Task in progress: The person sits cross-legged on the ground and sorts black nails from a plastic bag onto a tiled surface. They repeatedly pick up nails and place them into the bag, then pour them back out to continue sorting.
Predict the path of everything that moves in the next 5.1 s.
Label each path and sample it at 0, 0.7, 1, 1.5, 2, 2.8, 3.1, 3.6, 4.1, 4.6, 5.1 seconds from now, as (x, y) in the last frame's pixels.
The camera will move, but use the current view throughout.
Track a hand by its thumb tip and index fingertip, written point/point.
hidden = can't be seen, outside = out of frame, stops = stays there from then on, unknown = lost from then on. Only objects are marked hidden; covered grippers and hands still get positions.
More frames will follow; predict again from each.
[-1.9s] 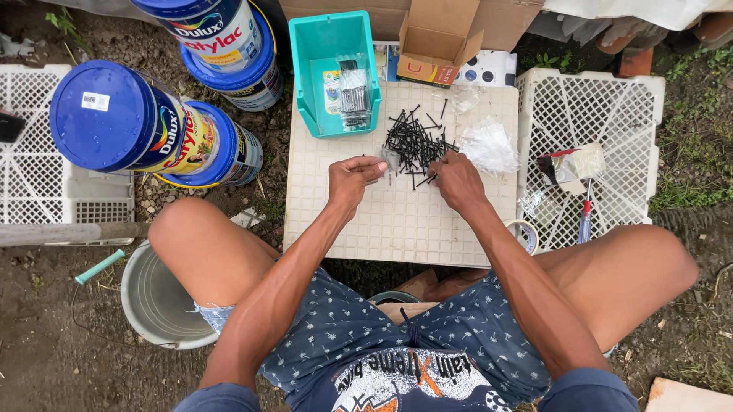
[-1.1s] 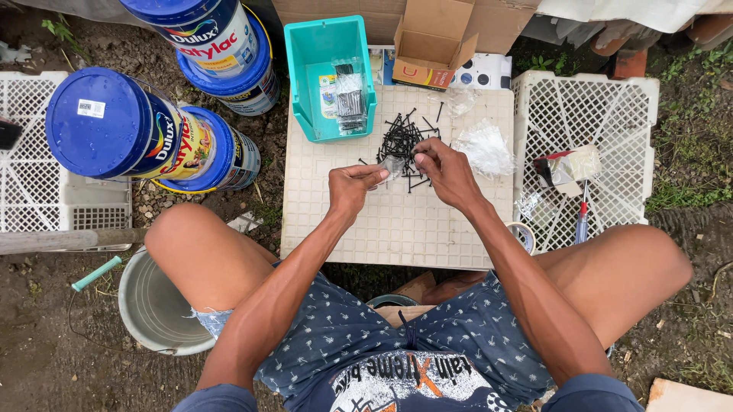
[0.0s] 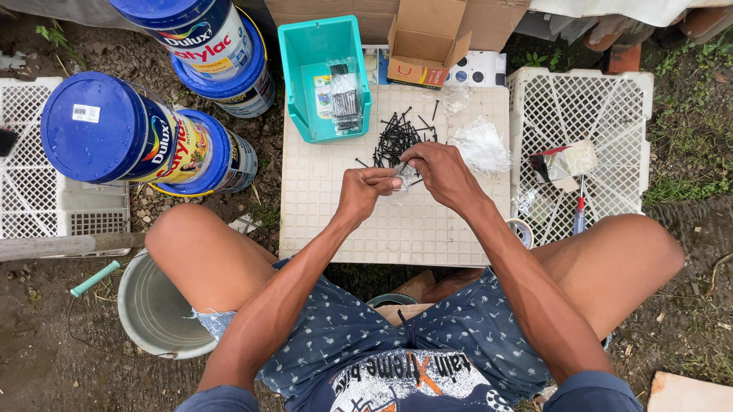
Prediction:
small clear plastic bag: (402, 177) (392, 177) (393, 179) (391, 173) (395, 163) (396, 168) (396, 164) (401, 157) (388, 155) stops
black nail: (402, 167) (397, 161) (387, 169) (381, 172) hidden hidden hidden hidden hidden hidden hidden
left hand: (402, 183)/(395, 171) (400, 187)/(393, 173) (403, 191)/(395, 176) (403, 184)/(396, 170) (403, 181)/(399, 167) (393, 181)/(390, 180) (391, 184)/(389, 182) (401, 180)/(399, 170) (390, 166)/(391, 156) (385, 163)/(387, 159) (391, 168)/(389, 162)
right hand: (411, 160)/(402, 160) (406, 156)/(405, 149) (394, 162)/(393, 156) (388, 179)/(386, 153) (396, 155)/(385, 139) (402, 151)/(390, 130) (402, 149)/(389, 125) (393, 166)/(393, 139) (408, 139)/(402, 144) (418, 171)/(419, 168) (417, 171)/(421, 168)

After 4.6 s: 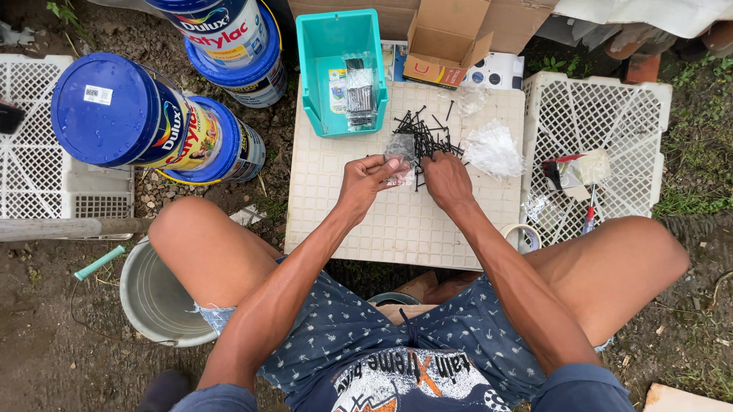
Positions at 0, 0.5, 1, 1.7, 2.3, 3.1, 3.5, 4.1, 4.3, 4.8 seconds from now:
small clear plastic bag: (400, 158) (402, 159) (404, 158) (408, 174) (410, 169) (421, 170) (426, 167) (421, 162) stops
black nail: hidden (423, 171) (423, 138) (407, 163) hidden hidden hidden hidden hidden hidden
left hand: (399, 162)/(401, 158) (406, 167)/(403, 161) (403, 169)/(402, 163) (410, 177)/(410, 168) (414, 176)/(416, 168) (420, 179)/(419, 170) (427, 178)/(423, 169) (421, 170)/(419, 161) stops
right hand: (428, 171)/(430, 168) (428, 171)/(432, 168) (436, 136)/(431, 133) (412, 156)/(414, 151) (415, 163)/(411, 146) (410, 159)/(413, 135) (419, 159)/(421, 142) (430, 180)/(434, 177) (434, 176)/(433, 174) (454, 134)/(455, 128)

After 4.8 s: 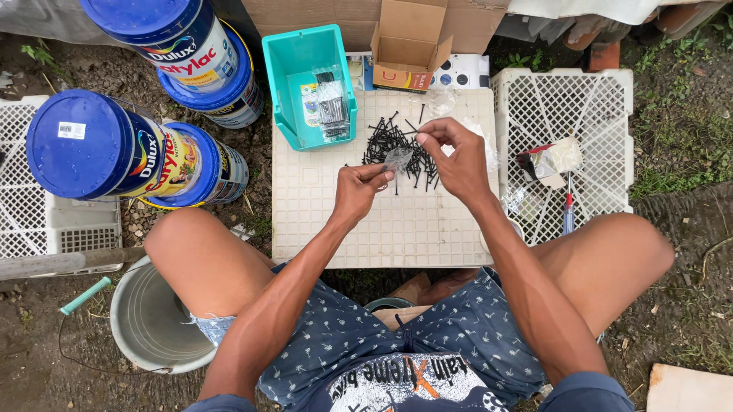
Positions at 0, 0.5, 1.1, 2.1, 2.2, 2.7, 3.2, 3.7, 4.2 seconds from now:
black nail: (409, 133) (401, 164) hidden hidden hidden hidden hidden hidden hidden
left hand: (393, 174)/(391, 164) (398, 177)/(397, 167) (396, 176)/(397, 169) (390, 171)/(391, 164) (391, 172)/(392, 164) (395, 176)/(394, 169) (381, 163)/(379, 155) stops
right hand: (418, 135)/(419, 129) (406, 157)/(406, 154) (401, 170)/(396, 153) (398, 181)/(400, 141) (398, 183)/(401, 141) (401, 184)/(393, 150) (405, 176)/(400, 167) (400, 201)/(402, 198) (422, 132)/(421, 125)

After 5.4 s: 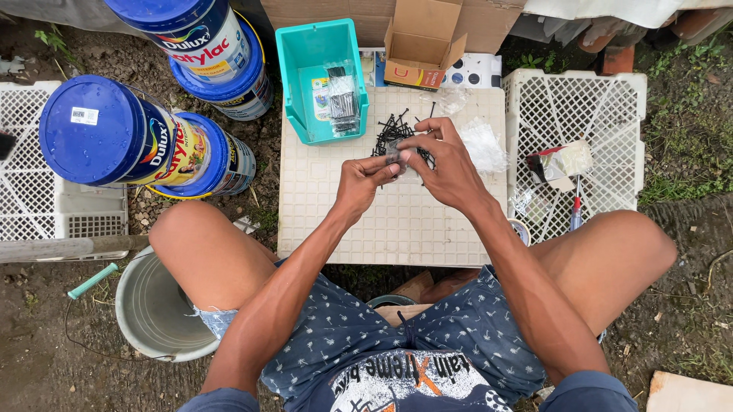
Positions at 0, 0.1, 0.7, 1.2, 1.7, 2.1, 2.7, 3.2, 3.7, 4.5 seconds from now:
small clear plastic bag: (396, 156) (399, 156) (407, 167) (402, 163) (400, 160) (399, 160) (398, 155) (401, 159) stops
black nail: hidden hidden hidden hidden hidden hidden (433, 165) (408, 156) (402, 157) hidden
right hand: (407, 153)/(400, 147) (405, 162)/(400, 160) (410, 179)/(397, 161) (411, 169)/(407, 125) (421, 147)/(416, 124) (424, 184)/(425, 181) (430, 176)/(427, 165) (416, 150)/(414, 146) (411, 154)/(406, 153) (417, 166)/(416, 168)

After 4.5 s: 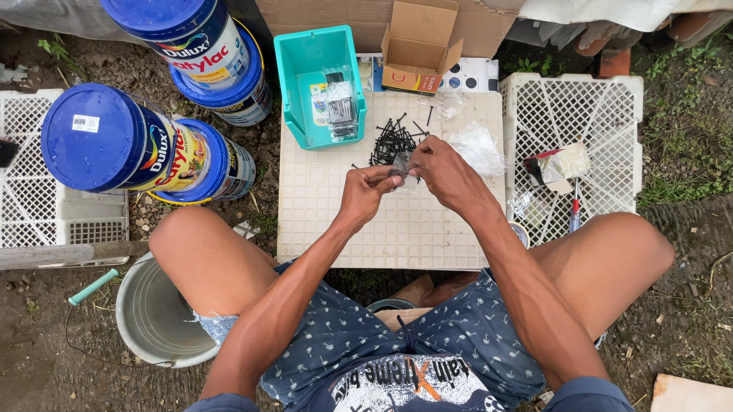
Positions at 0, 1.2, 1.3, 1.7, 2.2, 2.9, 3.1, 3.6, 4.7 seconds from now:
small clear plastic bag: (402, 167) (409, 177) (408, 177) (410, 183) (400, 163) (396, 160) (397, 160) (398, 162) (390, 162)
left hand: (402, 179)/(401, 168) (406, 182)/(404, 171) (407, 181)/(405, 170) (410, 186)/(410, 174) (398, 171)/(396, 164) (396, 169)/(393, 160) (395, 169)/(393, 161) (397, 169)/(394, 160) (394, 168)/(389, 157)
right hand: (415, 171)/(414, 173) (401, 166)/(402, 137) (404, 166)/(401, 138) (409, 169)/(397, 149) (411, 171)/(411, 139) (408, 180)/(403, 152) (406, 178)/(398, 155) (403, 181)/(397, 151) (428, 181)/(430, 182)

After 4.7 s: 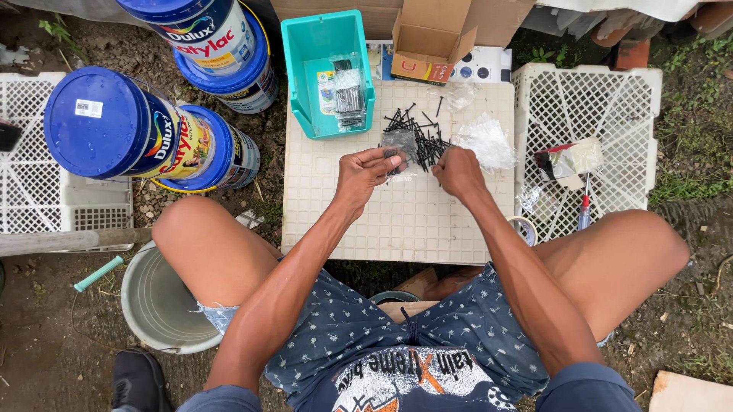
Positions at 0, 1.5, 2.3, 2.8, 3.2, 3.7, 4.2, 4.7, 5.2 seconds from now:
black nail: (435, 167) (410, 149) hidden hidden hidden hidden hidden hidden hidden
black nail: hidden hidden hidden hidden hidden hidden hidden (440, 166) (422, 135)
right hand: (436, 174)/(438, 175) (414, 146)/(413, 137) (412, 164)/(414, 129) (412, 158)/(413, 132) (410, 157)/(412, 132) (428, 169)/(431, 164) (433, 164)/(433, 162) (445, 165)/(448, 163) (429, 136)/(427, 125)

